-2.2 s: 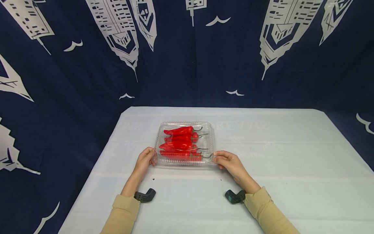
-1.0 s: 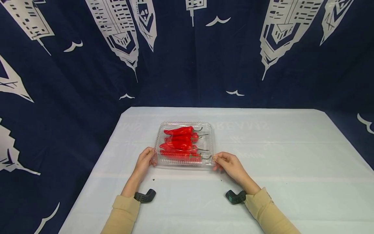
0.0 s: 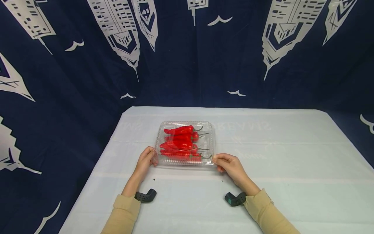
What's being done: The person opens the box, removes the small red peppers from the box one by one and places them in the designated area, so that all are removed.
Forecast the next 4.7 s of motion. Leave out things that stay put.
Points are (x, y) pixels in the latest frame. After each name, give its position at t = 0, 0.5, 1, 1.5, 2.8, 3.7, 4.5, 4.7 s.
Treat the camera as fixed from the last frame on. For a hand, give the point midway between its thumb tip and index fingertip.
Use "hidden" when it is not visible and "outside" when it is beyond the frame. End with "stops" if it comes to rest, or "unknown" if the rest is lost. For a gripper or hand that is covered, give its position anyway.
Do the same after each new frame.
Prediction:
clear plastic clamshell box: (185, 144) (185, 143) (186, 143) (186, 142) (185, 141) (185, 139) (184, 136) (184, 135)
right hand: (217, 159) (218, 159) (218, 159) (220, 155) (220, 140) (219, 123) (218, 116) (217, 116)

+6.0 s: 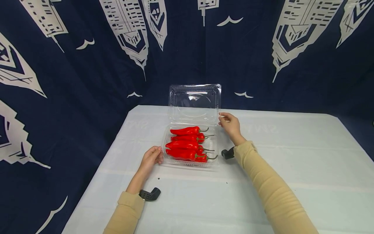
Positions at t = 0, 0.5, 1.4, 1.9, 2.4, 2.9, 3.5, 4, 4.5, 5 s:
small red pepper: (187, 131) (187, 131) (187, 131) (187, 131) (187, 131) (187, 131) (186, 132) (187, 131) (190, 128) (194, 125)
right hand: (224, 116) (223, 119) (226, 114) (215, 117) (206, 123) (202, 126) (199, 129) (199, 129) (202, 125) (209, 123)

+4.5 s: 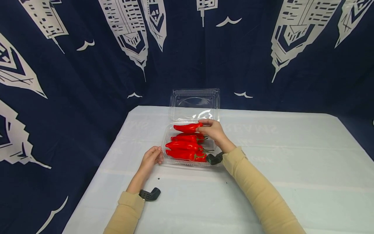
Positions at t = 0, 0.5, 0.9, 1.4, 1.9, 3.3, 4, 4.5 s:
small red pepper: (189, 128) (194, 126) (202, 125) (210, 125) (217, 125) (239, 125) (241, 130) (242, 133)
right hand: (202, 125) (209, 123) (217, 124) (226, 123) (232, 125) (254, 124) stops

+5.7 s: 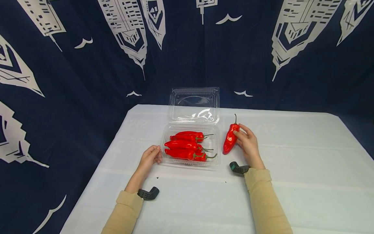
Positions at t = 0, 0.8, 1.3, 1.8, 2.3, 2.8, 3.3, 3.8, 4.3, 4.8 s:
right hand: (241, 128) (235, 131) (234, 132) (232, 132) (232, 133) (235, 130) (234, 126) (227, 126) (210, 137) (199, 148)

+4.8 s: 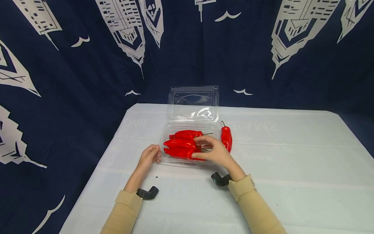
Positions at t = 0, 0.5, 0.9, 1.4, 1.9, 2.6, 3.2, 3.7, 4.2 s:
small red pepper: (179, 153) (179, 152) (180, 153) (180, 152) (182, 152) (187, 144) (195, 134) (204, 129) (213, 127)
right hand: (198, 147) (194, 154) (193, 156) (193, 155) (195, 153) (202, 144) (212, 136) (222, 131) (232, 125)

